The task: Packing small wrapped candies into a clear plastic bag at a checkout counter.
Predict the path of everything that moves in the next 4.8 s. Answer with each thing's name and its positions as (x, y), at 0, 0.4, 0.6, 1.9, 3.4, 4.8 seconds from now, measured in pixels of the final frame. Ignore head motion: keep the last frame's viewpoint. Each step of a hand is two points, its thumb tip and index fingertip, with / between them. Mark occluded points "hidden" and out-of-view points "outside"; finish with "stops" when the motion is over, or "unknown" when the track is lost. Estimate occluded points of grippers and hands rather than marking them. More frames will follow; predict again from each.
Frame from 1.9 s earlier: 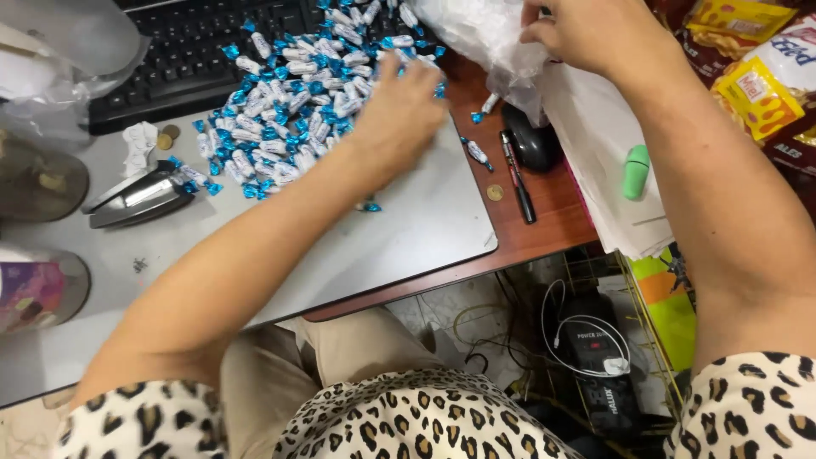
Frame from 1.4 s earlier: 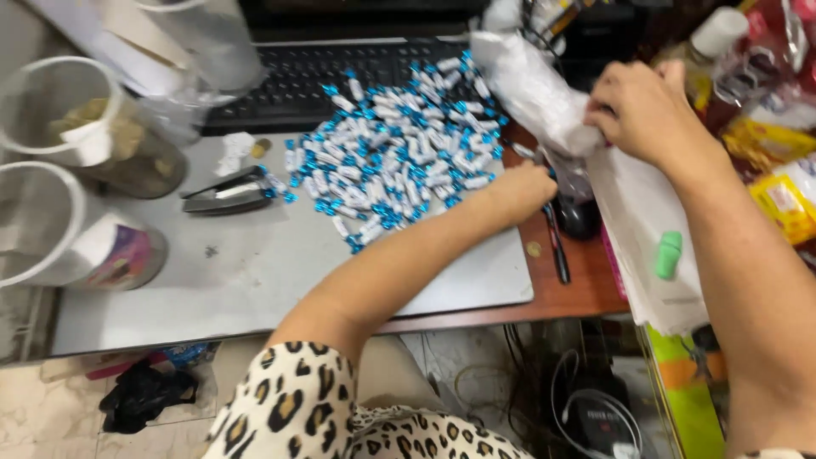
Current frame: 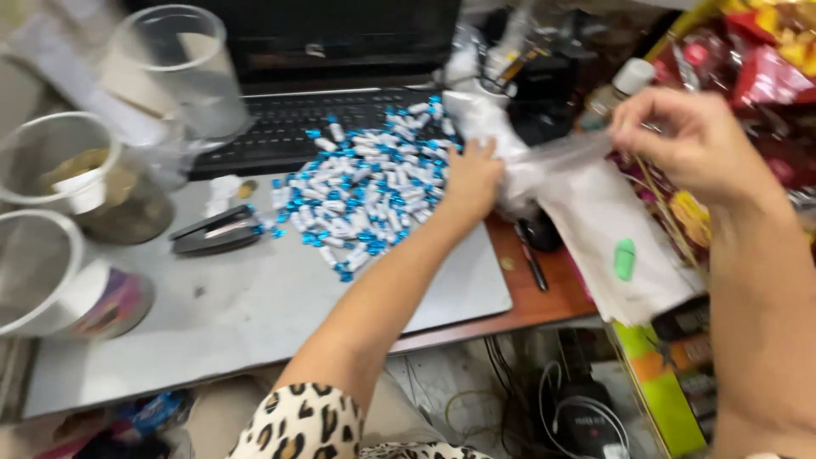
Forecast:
clear plastic bag: (561, 159) (538, 237) (498, 265) (307, 269) (367, 219) (270, 216)
left hand: (496, 176)/(498, 170) (490, 148)/(491, 91) (471, 197)/(482, 128) (248, 264)/(282, 256) (345, 203)/(364, 161) (241, 210)/(256, 150)
right hand: (614, 137)/(625, 138) (558, 146)/(569, 147) (482, 177)/(497, 177) (425, 237)/(407, 211) (409, 143)/(405, 122) (307, 199)/(285, 188)

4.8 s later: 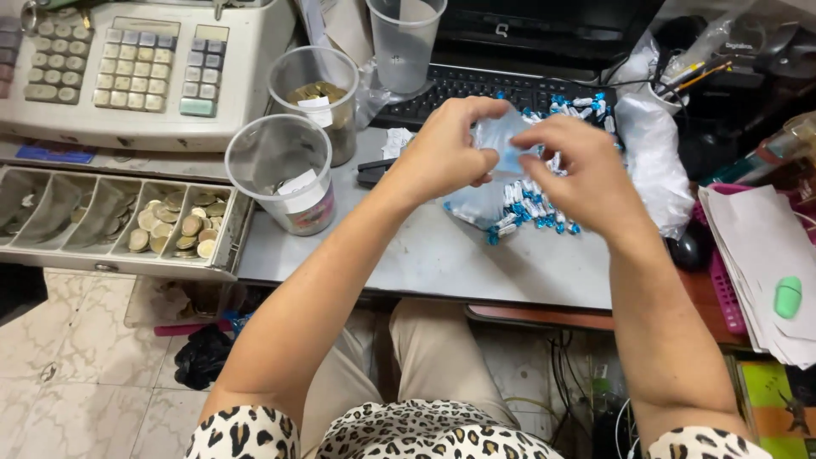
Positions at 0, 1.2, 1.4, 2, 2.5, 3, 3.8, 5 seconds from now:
right hand: (520, 159)/(510, 145) (552, 148)/(548, 131) (559, 280)/(545, 256) (583, 151)/(596, 124) (577, 180)/(584, 150) unknown

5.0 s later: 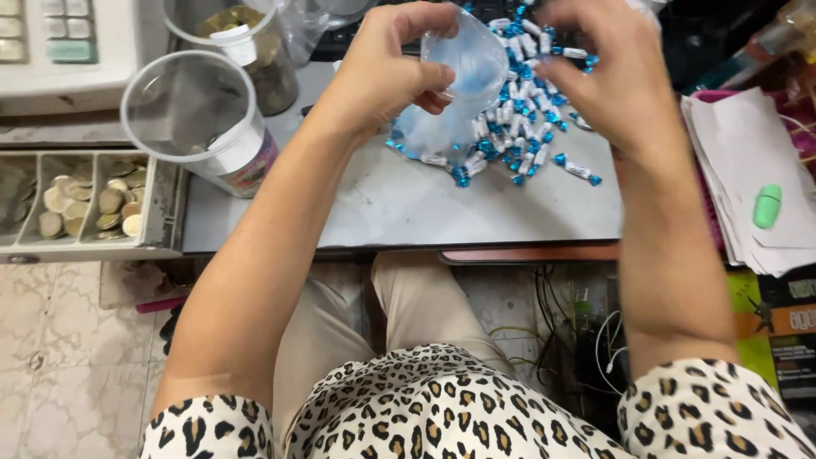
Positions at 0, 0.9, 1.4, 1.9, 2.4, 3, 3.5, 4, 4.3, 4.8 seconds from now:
clear plastic bag: (453, 89) (462, 92) (499, 100) (497, 111) (482, 128) (485, 107) (496, 104) (469, 116) (467, 117) (487, 107)
blue and white wrapped candy: hidden hidden hidden hidden hidden (531, 154) (574, 52) (505, 74) hidden hidden
left hand: (451, 73)/(461, 18) (453, 75)/(457, 28) (498, 88)/(508, 37) (493, 93)/(499, 42) (492, 108)/(512, 67) (465, 84)/(475, 40) (478, 91)/(500, 33) (472, 85)/(486, 35) (469, 84)/(485, 27) (483, 85)/(491, 33)
right hand: (535, 73)/(547, 30) (575, 83)/(569, 56) (576, 48)/(624, 18) (575, 130)/(560, 123) (509, 117)/(511, 91) (531, 133)/(525, 125) outside/(611, 19) (511, 34)/(517, 33) (491, 62)/(488, 62) (557, 167)/(559, 152)

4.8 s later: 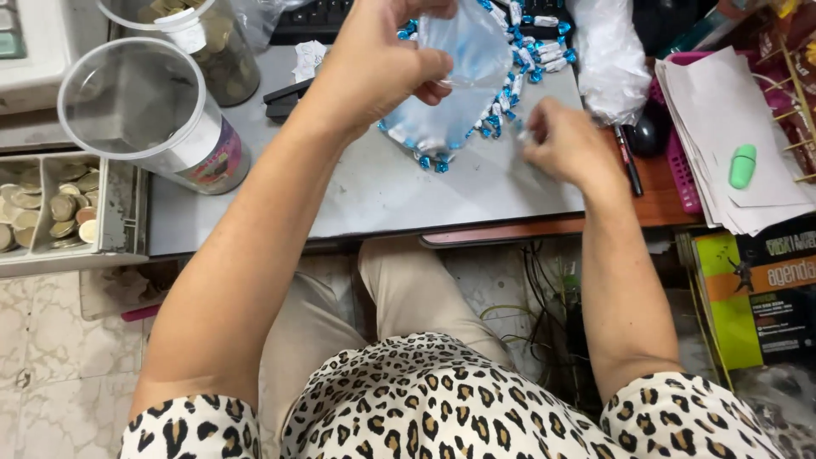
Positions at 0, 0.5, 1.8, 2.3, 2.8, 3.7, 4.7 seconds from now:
clear plastic bag: (449, 83) (442, 77) (423, 63) (426, 60) (423, 68) (407, 76) (448, 92)
blue and white wrapped candy: hidden hidden outside outside (498, 1) hidden hidden
left hand: (442, 59)/(446, 3) (428, 59)/(436, 6) (406, 41)/outside (406, 46)/outside (407, 49)/outside (398, 52)/outside (454, 64)/outside
right hand: (530, 142)/(532, 127) (556, 29)/outside outside outside (511, 7)/outside outside (509, 11)/outside

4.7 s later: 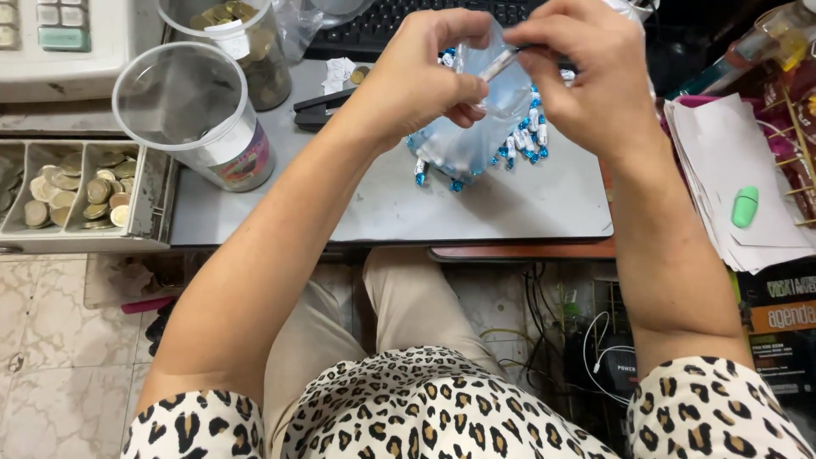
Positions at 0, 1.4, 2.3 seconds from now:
clear plastic bag: (474, 112) (465, 104) (461, 101)
left hand: (483, 87)/(488, 26) (463, 86)/(468, 22) (457, 83)/(467, 26)
right hand: (537, 45)/(518, 31) (571, 106)/(562, 97) (528, 66)/(530, 29)

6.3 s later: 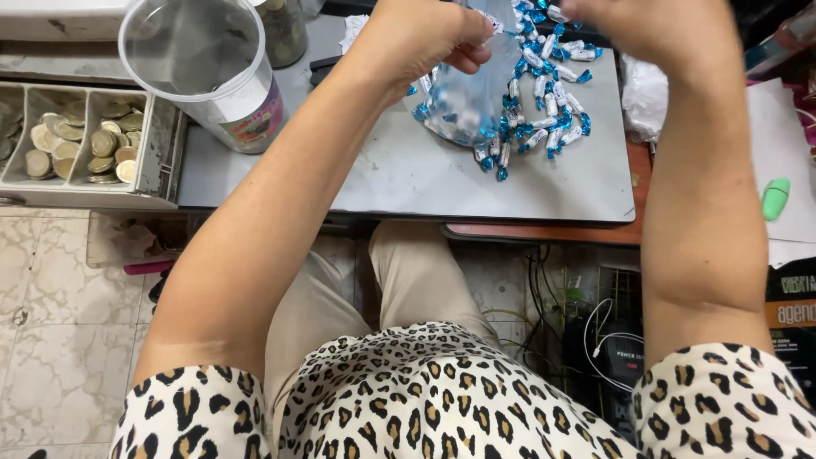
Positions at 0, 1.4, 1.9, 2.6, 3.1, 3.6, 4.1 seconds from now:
clear plastic bag: (469, 83) (512, 71) (509, 73) (478, 114) (455, 115) (516, 56) (511, 58)
left hand: (487, 34)/(484, 37) (513, 43)/outside (496, 49)/outside (508, 70)/(518, 33) (460, 170)/(422, 75) (500, 31)/(484, 17) (502, 77)/(456, 53)
right hand: (569, 30)/(572, 6) (593, 145)/(595, 137) (575, 87)/(584, 49) (546, 52)/(519, 54) (485, 96)/(453, 59) (553, 26)/(549, 5) (517, 66)/(527, 28)

